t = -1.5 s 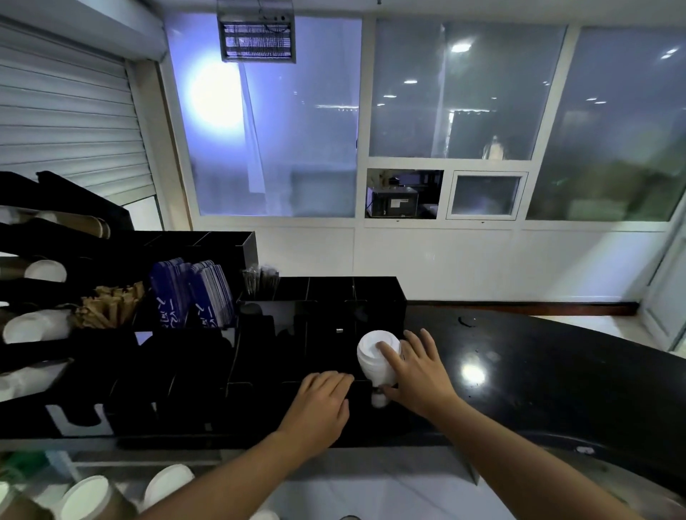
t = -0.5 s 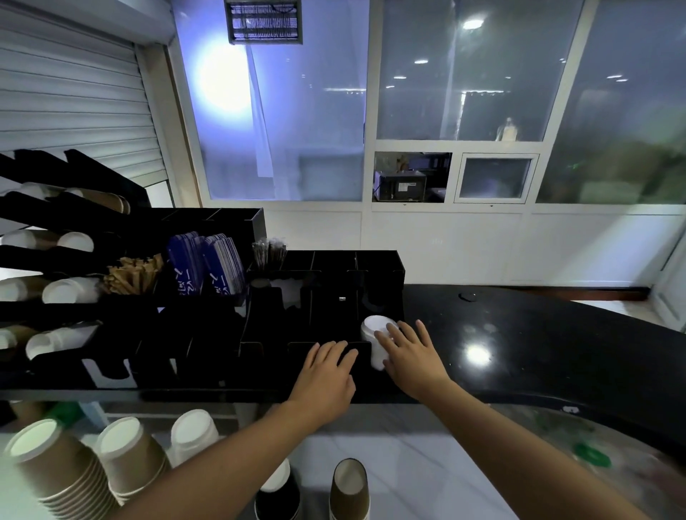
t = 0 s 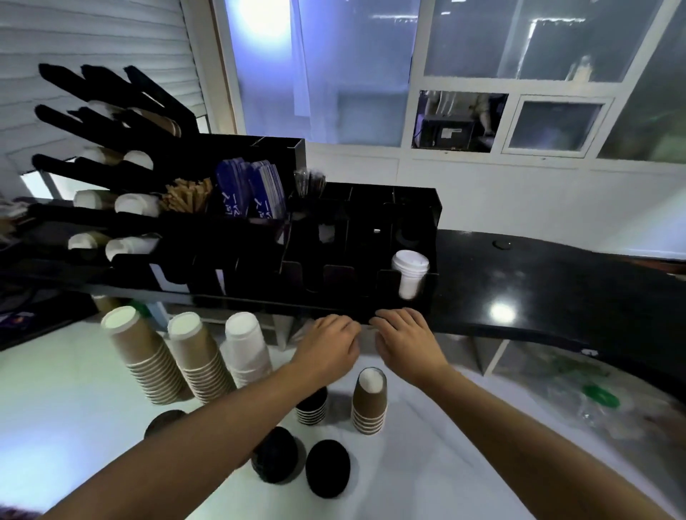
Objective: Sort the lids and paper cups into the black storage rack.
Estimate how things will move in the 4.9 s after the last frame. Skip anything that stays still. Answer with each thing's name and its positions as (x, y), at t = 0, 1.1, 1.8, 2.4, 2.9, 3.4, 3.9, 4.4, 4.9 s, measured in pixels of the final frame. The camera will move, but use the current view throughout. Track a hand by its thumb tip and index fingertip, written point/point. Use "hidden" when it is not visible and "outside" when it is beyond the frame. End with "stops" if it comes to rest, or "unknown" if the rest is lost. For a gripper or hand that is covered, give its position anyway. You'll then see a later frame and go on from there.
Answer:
stack of black lids: (328, 469) (317, 468) (315, 363) (366, 245) hidden hidden hidden hidden hidden
left hand: (356, 338)/(356, 330) (264, 490)/(276, 471) (311, 355)/(309, 351) (327, 286)/(333, 263) (326, 293)/(334, 276) (325, 294)/(335, 278) (297, 329)/(304, 321) (223, 444)/(236, 436) (219, 467)/(228, 447)
right hand: (378, 338)/(374, 323) (309, 496)/(323, 451) (315, 393)/(325, 349) (363, 281)/(370, 246) (362, 289)/(362, 256) (366, 283)/(366, 266) (335, 317)/(332, 303) (263, 460)/(273, 429) (259, 482)/(269, 439)

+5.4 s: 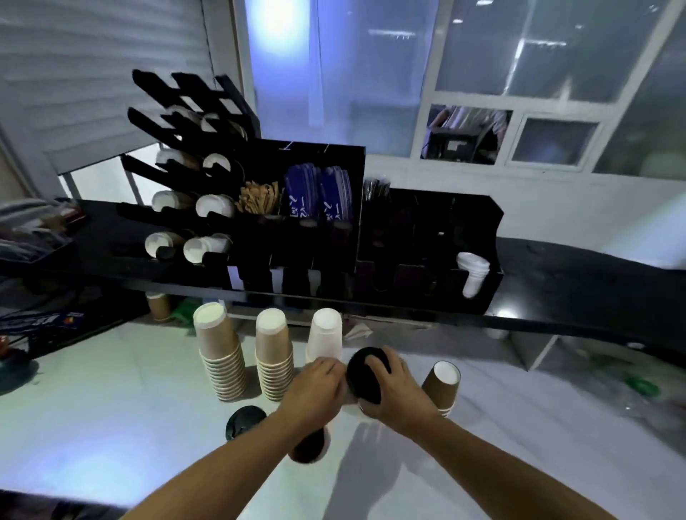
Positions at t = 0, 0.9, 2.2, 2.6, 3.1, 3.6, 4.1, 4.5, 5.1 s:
stack of black lids: (367, 374) (387, 247) hidden hidden hidden hidden hidden hidden hidden
stack of black lids: (309, 445) (309, 445) (309, 445) (309, 445) (310, 434) (310, 433) (331, 336) (352, 257) (342, 262)
left hand: (345, 374)/(343, 376) (357, 276)/(363, 260) (356, 284)/(354, 283) (307, 351)/(319, 339) (246, 433)/(258, 420) (242, 443)/(254, 429) (268, 353)/(277, 347) (281, 287)/(293, 276) (286, 281)/(297, 258)
right hand: (360, 402)/(365, 358) (385, 267)/(386, 232) (378, 281)/(375, 277) (342, 337)/(345, 341) (293, 451)/(309, 416) (290, 455)/(303, 415) (306, 359)/(322, 318) (328, 277)/(339, 241) (331, 278)/(335, 249)

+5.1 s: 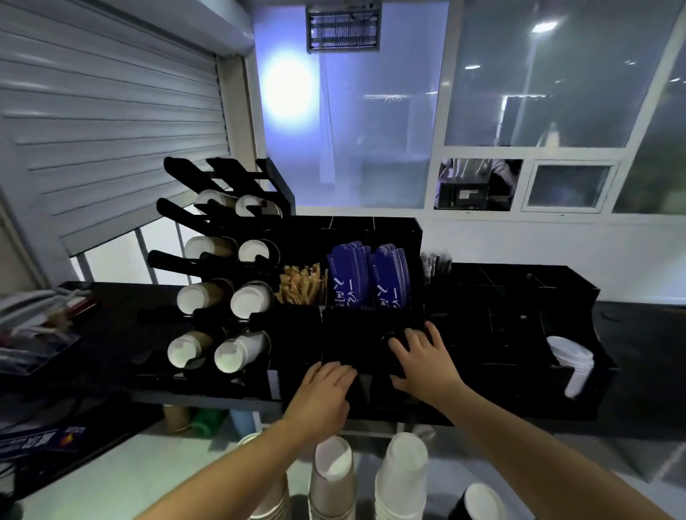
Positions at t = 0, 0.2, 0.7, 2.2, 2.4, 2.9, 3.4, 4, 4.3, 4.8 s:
stack of black lids: hidden hidden hidden outside outside (285, 502) (314, 363) (301, 356) hidden hidden
left hand: (344, 396)/(353, 362) (346, 395)/(355, 362) (347, 403)/(358, 369) outside outside outside/(250, 491) (244, 425)/(253, 380) (250, 383)/(255, 360) stops
right hand: (396, 385)/(396, 345) (395, 391)/(398, 361) (400, 395)/(397, 364) outside outside outside/(281, 487) (296, 400)/(312, 347) (293, 379)/(298, 336) (295, 382)/(302, 347) (295, 384)/(288, 356)

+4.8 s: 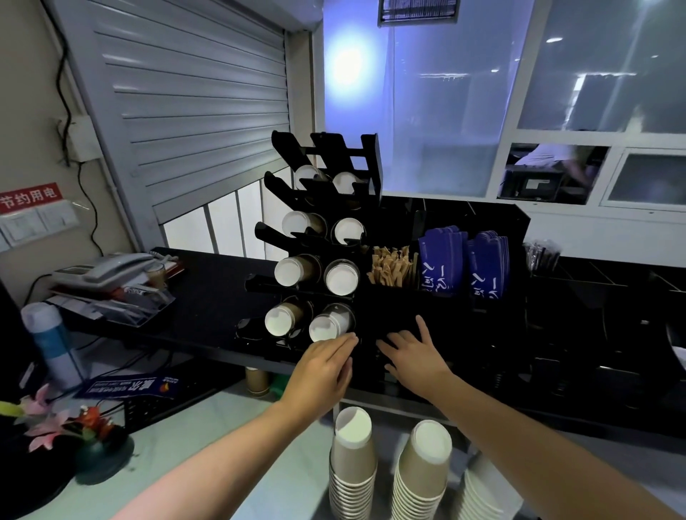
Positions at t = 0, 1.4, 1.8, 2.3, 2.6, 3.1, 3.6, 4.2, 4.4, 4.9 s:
short stack of brown paper cups: outside outside outside outside outside (592, 413) (456, 347) (409, 188) (385, 141) (337, 131)
left hand: (349, 360)/(355, 337) outside/(643, 513) outside outside (664, 519)/(629, 465) (638, 469)/(587, 393) (491, 385)/(457, 321) (376, 229)/(365, 201) (326, 208)/(327, 186) (308, 211)/(315, 174)
right hand: (387, 364)/(378, 336) outside outside outside/(671, 507) outside (627, 422)/(633, 342) (458, 351)/(485, 276) (404, 183)/(442, 130) (376, 143)/(417, 96) (325, 135)/(356, 91)

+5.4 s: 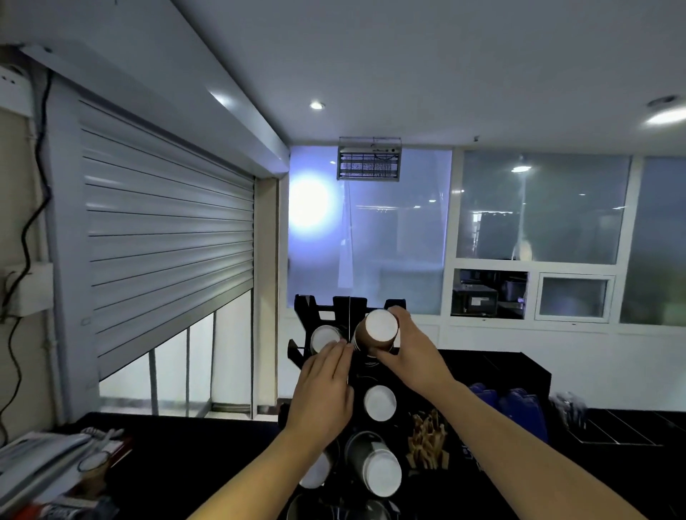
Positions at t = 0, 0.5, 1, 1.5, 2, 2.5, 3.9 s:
right hand: (370, 351)/(385, 313) (372, 339)/(375, 309) (381, 338)/(384, 313) (375, 347)/(374, 313) (371, 347)/(361, 321) (369, 341)/(372, 306) (381, 348)/(376, 328)

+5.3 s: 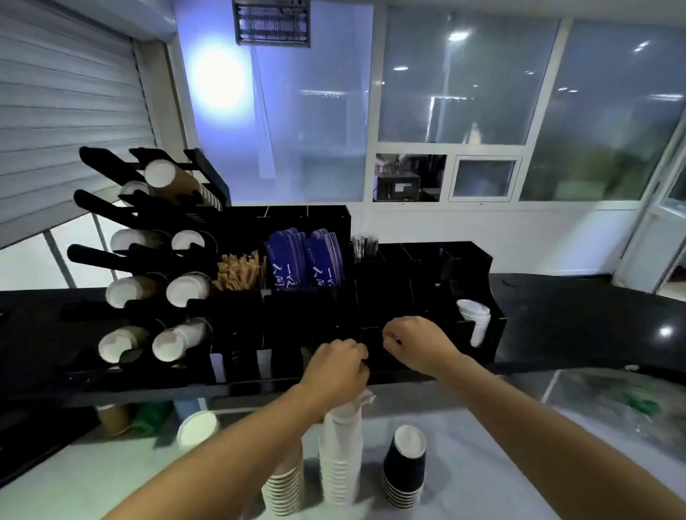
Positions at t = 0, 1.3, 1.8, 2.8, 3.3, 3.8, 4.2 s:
stack of black paper cups: (405, 465) (386, 304) (201, 208) (78, 207) (121, 223) (123, 226) (125, 226)
left hand: (361, 360)/(366, 348) (343, 293)/(344, 278) (183, 246)/(180, 271) (130, 280)/(140, 247) stops
right hand: (389, 337)/(396, 348) (365, 296)/(354, 242) (234, 234)/(231, 178) (150, 233)/(152, 184) (171, 245)/(171, 211) (167, 238)/(155, 217) (168, 235)/(154, 216)

